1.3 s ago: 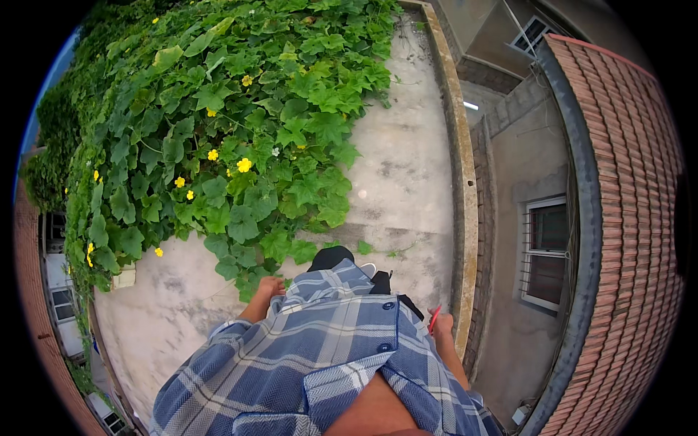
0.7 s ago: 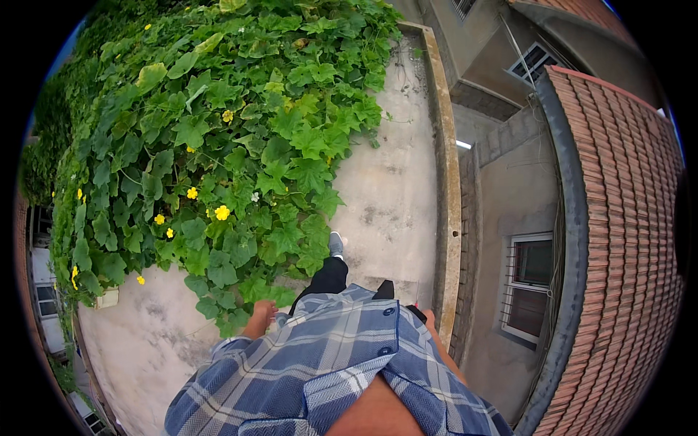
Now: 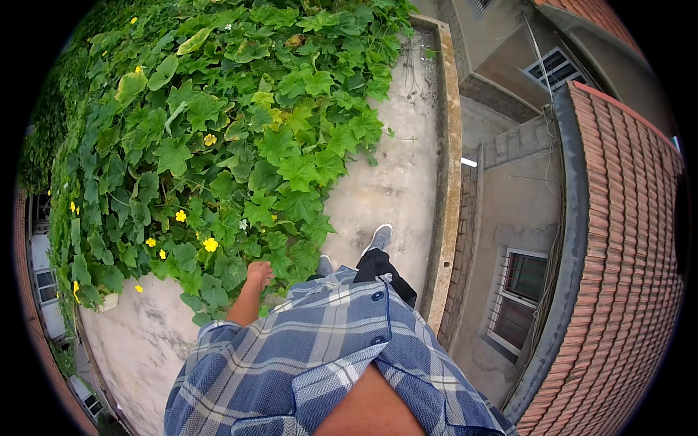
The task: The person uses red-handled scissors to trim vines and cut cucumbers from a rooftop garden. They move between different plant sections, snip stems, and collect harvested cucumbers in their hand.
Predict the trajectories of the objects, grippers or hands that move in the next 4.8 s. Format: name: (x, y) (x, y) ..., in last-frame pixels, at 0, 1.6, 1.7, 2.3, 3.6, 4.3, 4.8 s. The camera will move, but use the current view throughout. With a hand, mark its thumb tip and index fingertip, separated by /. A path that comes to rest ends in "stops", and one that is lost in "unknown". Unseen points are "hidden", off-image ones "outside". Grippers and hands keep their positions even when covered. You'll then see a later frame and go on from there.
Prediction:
red-handled scissors: hidden hidden hidden (455, 56) (427, 44) (414, 68) (413, 62)
left hand: (269, 263)/(269, 264) (323, 133)/(324, 139) (326, 134)/(326, 140) (371, 92)/(370, 99) (365, 53)/(365, 59) (332, 64)/(328, 66) (326, 52)/(325, 54)
right hand: (411, 319)/(416, 329) (469, 139)/(475, 148) (470, 136)/(476, 145) (449, 56)/(456, 59) (423, 45)/(428, 48) (412, 69)/(416, 69) (411, 63)/(414, 64)

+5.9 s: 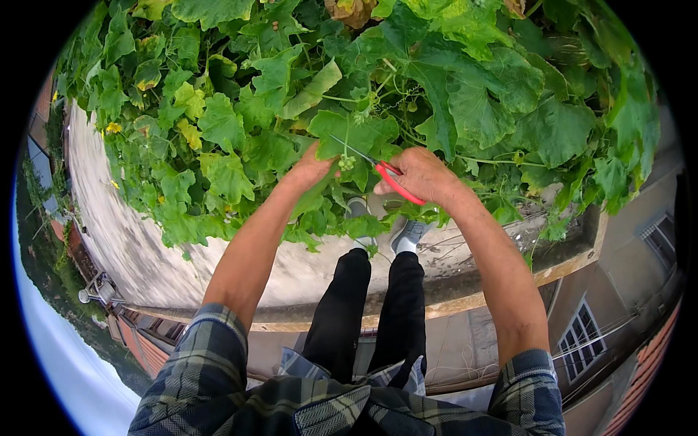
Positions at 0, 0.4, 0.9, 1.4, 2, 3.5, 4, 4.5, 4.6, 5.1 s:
red-handled scissors: (384, 171) (415, 101) (394, 176) (397, 175) (392, 170) (404, 220) (412, 283) (415, 288) (415, 288) (426, 292)
long green cucumber: (314, 191) (332, 202) (308, 224) (320, 204) (324, 203) (282, 152) (286, 186) (318, 157) (326, 150) (377, 109)
left hand: (342, 147)/(341, 151) (352, 158)/(356, 165) (356, 175)/(343, 169) (354, 170)/(350, 174) (352, 173)/(346, 175) (296, 153)/(283, 141) (312, 179)/(312, 161) (320, 208)/(324, 194) (294, 179)/(297, 167) (400, 165)/(411, 158)
right hand: (379, 189)/(403, 182) (397, 114)/(419, 117) (381, 189)/(406, 186) (385, 187)/(405, 191) (378, 175)/(397, 185) (395, 234)/(410, 235) (402, 294)/(413, 296) (408, 296)/(417, 301) (408, 297)/(416, 301) (417, 299)/(424, 306)

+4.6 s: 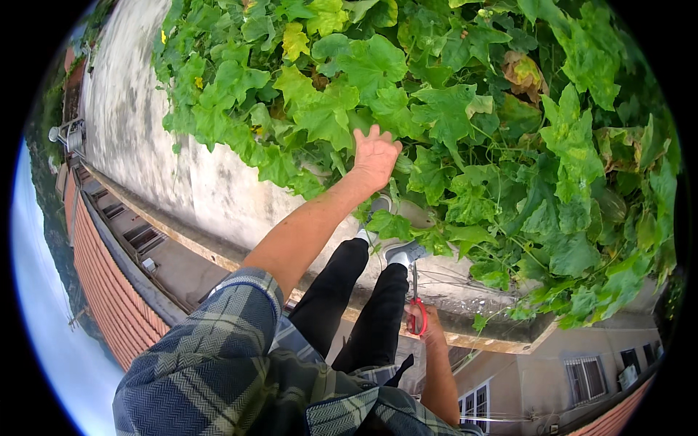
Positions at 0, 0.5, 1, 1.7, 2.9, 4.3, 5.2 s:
red-handled scissors: (417, 303) (422, 311) (422, 313) (421, 318) (418, 322) (415, 347) (422, 388)
long green cucumber: (423, 154) (488, 159) (490, 242) (498, 198) (574, 225) (500, 279) hidden
left hand: (385, 158)/(393, 150) (475, 209)/(484, 209) (471, 276)/(485, 278) (473, 236)/(492, 237) (583, 216)/(584, 224) (488, 295)/(499, 290) unknown
right hand: (408, 308)/(410, 314) (413, 313)/(414, 321) (414, 314)/(416, 322) (410, 316)/(411, 324) (411, 320)/(408, 327) (410, 342)/(405, 348) (415, 381)/(413, 387)

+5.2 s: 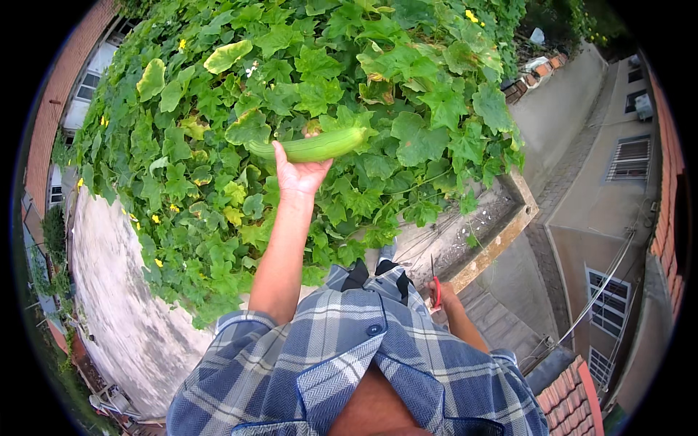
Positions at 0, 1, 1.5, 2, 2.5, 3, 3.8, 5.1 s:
red-handled scissors: (436, 286) (435, 288) (433, 286) (427, 276) (426, 278) (418, 267) (402, 258) (318, 295)
long green cucumber: (308, 147) (265, 235) (265, 288) (273, 281) (279, 306) (277, 304) (267, 322) (238, 365)
left hand: (272, 141)/(303, 139) (272, 229)/(268, 230) (278, 314)/(272, 308) (286, 302)/(280, 293) (292, 322)/(286, 317) (295, 324)/(289, 319) (283, 335)/(274, 332) (249, 370)/(245, 369)
right hand: (426, 286)/(431, 291) (426, 294)/(426, 292) (426, 288)/(430, 291) (418, 281)/(426, 288) (418, 284)/(428, 288) (410, 270)/(418, 276) (391, 261)/(401, 263) (312, 298)/(320, 300)

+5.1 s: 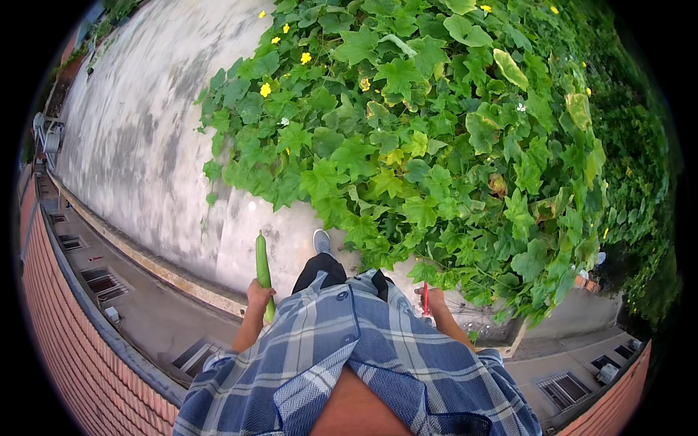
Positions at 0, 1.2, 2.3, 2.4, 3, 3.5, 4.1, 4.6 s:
red-handled scissors: (425, 294) (219, 167) (234, 132) (235, 128) (244, 147) (250, 137) (262, 152) (281, 148)
long green cucumber: (264, 275) (192, 161) (234, 116) (235, 114) (349, 109) (361, 144) (322, 137) (340, 137)
left hand: (275, 292)/(266, 284) (187, 157)/(199, 154) (235, 112)/(240, 118) (236, 109)/(240, 115) (245, 136)/(245, 139) (259, 120)/(260, 121) (272, 141)/(276, 141) (290, 143)/(291, 140)
right hand: (416, 291)/(422, 298) (209, 173)/(224, 180) (243, 140)/(254, 127) (245, 135)/(255, 124) (351, 118)/(360, 113) (359, 158)/(369, 155) (324, 146)/(332, 144) (343, 153)/(353, 145)

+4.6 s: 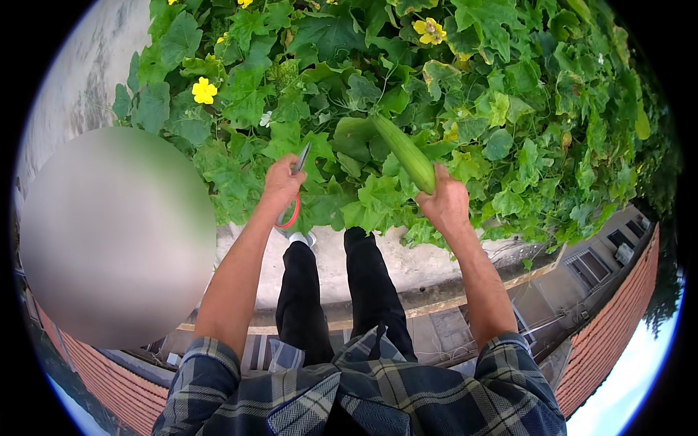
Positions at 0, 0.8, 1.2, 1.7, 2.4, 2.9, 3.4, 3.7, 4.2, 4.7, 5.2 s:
red-handled scissors: (293, 191) (270, 186) (260, 181) (286, 200) (313, 166) (360, 181) (338, 195) (317, 189) (320, 191) (302, 188) (299, 188)
long green cucumber: (406, 153) (502, 217) (373, 164) (374, 218) (370, 227) (387, 245) (384, 248) (402, 230) (456, 91) (474, 119) (485, 120)
left hand: (304, 176)/(302, 168) (297, 186)/(300, 180) (285, 180)/(290, 171) (298, 193)/(298, 183) (318, 148)/(318, 143) (361, 164)/(361, 156) (338, 174)/(339, 165) (320, 166)/(317, 157) (322, 168)/(321, 157) (308, 165)/(306, 155) (302, 164)/(300, 157)
right hand: (427, 192)/(438, 169) (511, 237)/(517, 231) (401, 202)/(407, 181) (387, 241)/(393, 230) (386, 254)/(392, 243) (395, 272)/(402, 256) (396, 277)/(405, 261) (414, 271)/(426, 254) (477, 121)/(483, 108) (498, 156)/(504, 145) (512, 162)/(521, 147)

